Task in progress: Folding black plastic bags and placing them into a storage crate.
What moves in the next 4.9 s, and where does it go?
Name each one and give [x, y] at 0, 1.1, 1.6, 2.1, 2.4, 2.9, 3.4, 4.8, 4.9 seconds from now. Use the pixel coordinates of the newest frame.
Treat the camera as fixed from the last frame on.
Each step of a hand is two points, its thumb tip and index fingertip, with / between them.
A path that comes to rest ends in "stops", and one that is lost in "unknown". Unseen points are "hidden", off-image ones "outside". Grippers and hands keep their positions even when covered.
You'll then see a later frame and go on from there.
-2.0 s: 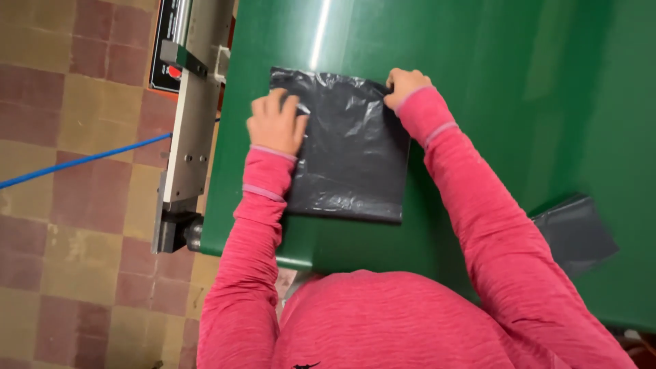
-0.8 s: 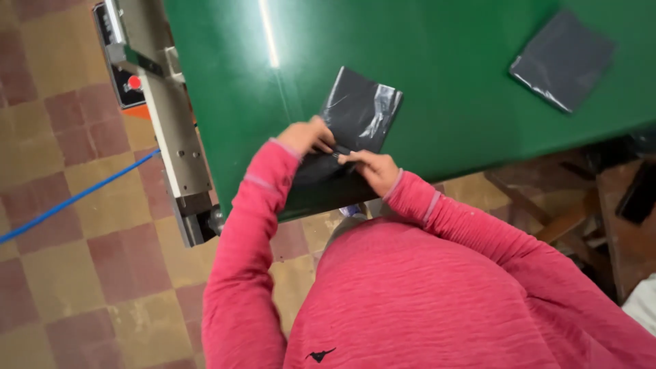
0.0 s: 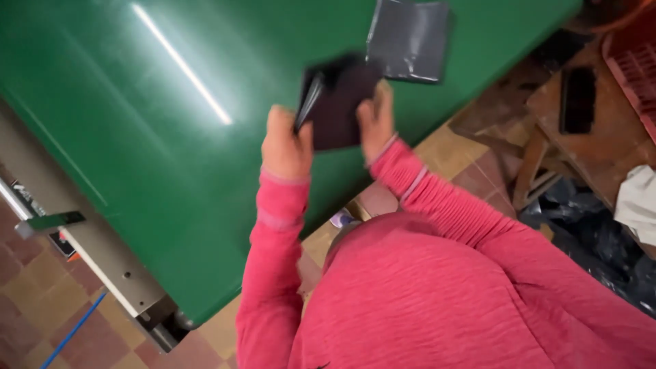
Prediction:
black plastic bag: [338, 103] [478, 26] outside outside hidden hidden hidden hidden hidden
black plastic bag: [409, 39] [512, 20] outside hidden hidden hidden hidden hidden hidden
black plastic bag: hidden hidden hidden hidden hidden outside outside [381, 22] [385, 27]
left hand: [303, 125]/[294, 120] [496, 7]/outside unknown
right hand: [360, 108]/[371, 86] [496, 13]/outside outside outside outside [443, 83]/[437, 40] [462, 85]/[457, 33] outside outside

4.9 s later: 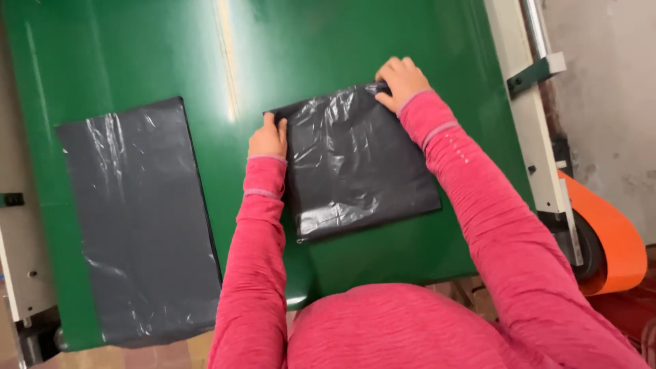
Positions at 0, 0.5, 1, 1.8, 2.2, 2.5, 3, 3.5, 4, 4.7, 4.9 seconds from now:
black plastic bag: [357, 162] [351, 166] [365, 200] [378, 199] [430, 197] stops
black plastic bag: [141, 222] [141, 222] [141, 222] [141, 222] [141, 222] [209, 227] [228, 217] [239, 191] [211, 223] [246, 241] [274, 235]
left hand: [285, 117]/[272, 114] [300, 145]/[316, 141] [329, 240]/[306, 213] [354, 187]/[335, 185] [241, 279]/[228, 281] [166, 316]/[174, 314] [145, 244]/[160, 236] [186, 172]/[173, 159] [122, 198]/[181, 191] [216, 291]/[212, 286] [247, 223]/[254, 243]
right hand: [378, 98]/[381, 81] [370, 114]/[365, 100] [417, 209]/[413, 203] [398, 212]/[385, 202] [321, 298]/[317, 283] [271, 310]/[244, 306] [304, 213]/[308, 204] [267, 144]/[267, 123] [252, 216]/[244, 211] [241, 292]/[224, 274] [280, 283]/[264, 274]

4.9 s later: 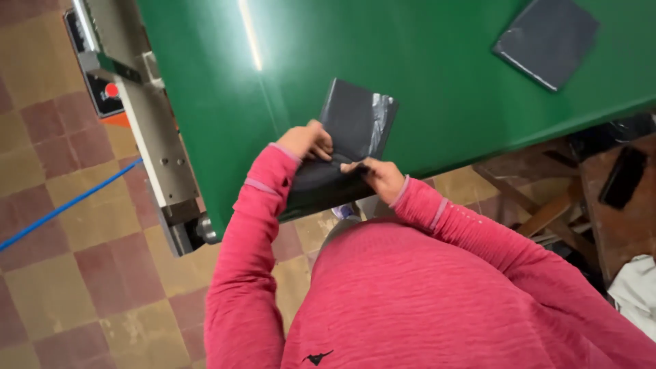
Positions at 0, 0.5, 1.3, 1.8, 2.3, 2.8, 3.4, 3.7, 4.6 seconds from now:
black plastic bag: [546, 41] [546, 41] [543, 41] [532, 70] outside hidden hidden hidden hidden
black plastic bag: [351, 131] [354, 129] [547, 36] [522, 70] outside outside hidden hidden hidden
left hand: [319, 125]/[328, 147] [330, 118]/[315, 114] [534, 3]/[514, 4] [542, 39]/[532, 24] outside [580, 152]/[589, 131] [402, 194]/[393, 185] [376, 196]/[364, 186] [352, 208]/[337, 178]
right hand: [363, 182]/[346, 173] [372, 138]/[363, 134] [571, 42]/[617, 13] [554, 55]/[589, 7] outside outside [414, 180]/[413, 148] [408, 182]/[406, 148] [411, 198]/[403, 162]

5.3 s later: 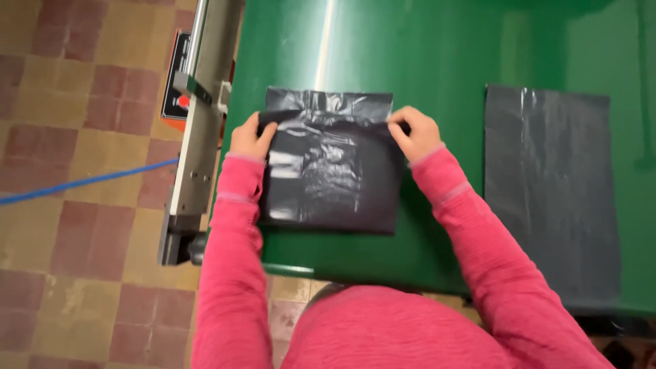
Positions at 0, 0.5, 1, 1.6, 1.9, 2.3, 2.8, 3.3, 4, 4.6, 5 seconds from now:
black plastic bag: [330, 164] [327, 163] [326, 181] [375, 198] [369, 199] [293, 205] stops
black plastic bag: [554, 195] [554, 195] [554, 195] [554, 195] [554, 195] [554, 195] [586, 193] [511, 123] [523, 141] [519, 172] [511, 184]
left hand: [274, 126]/[265, 121] [298, 130]/[288, 120] [263, 170]/[263, 157] [343, 187]/[345, 206] [360, 191]/[344, 189] [451, 293]/[478, 286] [507, 253]/[518, 244] [446, 89]/[438, 85] [416, 121]/[433, 124] [447, 207]/[442, 203] [467, 153]/[460, 178]
right hand: [391, 127]/[392, 124] [361, 119]/[366, 108] [367, 207]/[363, 201] [371, 234]/[365, 223] [389, 223]/[385, 217] [476, 297]/[477, 281] [641, 270]/[641, 253] [550, 80]/[573, 54] [567, 169]/[566, 163] [466, 217]/[469, 192] [490, 217]/[495, 204]

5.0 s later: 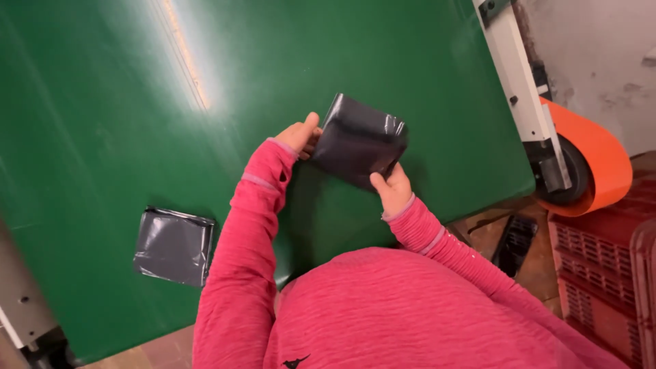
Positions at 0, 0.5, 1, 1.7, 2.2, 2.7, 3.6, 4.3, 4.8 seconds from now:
black plastic bag: [174, 246] [174, 246] [215, 233] [264, 258] outside [615, 238] hidden hidden hidden
black plastic bag: [359, 141] [383, 160] [208, 236] [268, 268] outside [619, 238] hidden hidden hidden
left hand: [321, 120]/[328, 147] [347, 166]/[333, 166] [162, 244]/[143, 250] [277, 271]/[266, 257] [501, 367]/[534, 358] [506, 332]/[531, 320] outside/[372, 362] outside outside
right hand: [370, 176]/[370, 161] [380, 181]/[386, 164] [209, 268]/[218, 234] [298, 298]/[306, 272] outside outside outside/[401, 354] outside/[337, 368] outside

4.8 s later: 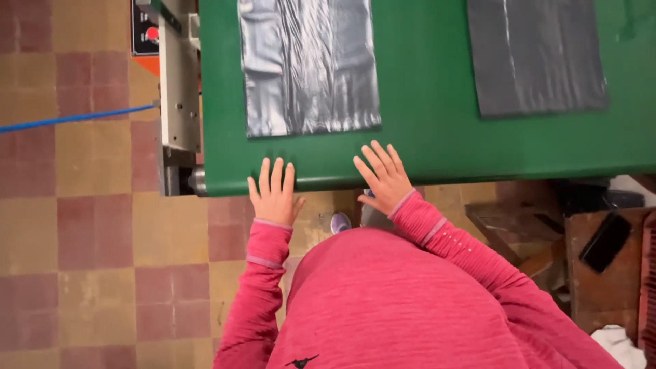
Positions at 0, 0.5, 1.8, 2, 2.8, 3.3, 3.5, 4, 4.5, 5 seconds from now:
black plastic bag: [310, 64] [318, 93] [303, 108] [303, 106] [342, 123] [260, 150] stops
black plastic bag: [537, 53] [537, 53] [537, 53] [537, 53] [537, 53] [537, 53] [567, 112] [475, 32] [487, 18] [492, 54]
left hand: [302, 199]/[289, 165] [266, 184]/[262, 176] [221, 106]/[236, 90] [266, 147]/[248, 124] [327, 115]/[307, 117] [469, 225]/[488, 216] [450, 230]/[461, 223] outside [435, 18]/[432, 10] [386, 86]/[371, 65]
right hand: [361, 200]/[356, 159] [391, 179]/[387, 170] [352, 125]/[346, 120] [345, 140]/[334, 122] [361, 150]/[360, 141] [504, 240]/[526, 204] [528, 221]/[530, 194] outside outside [508, 108]/[503, 99]

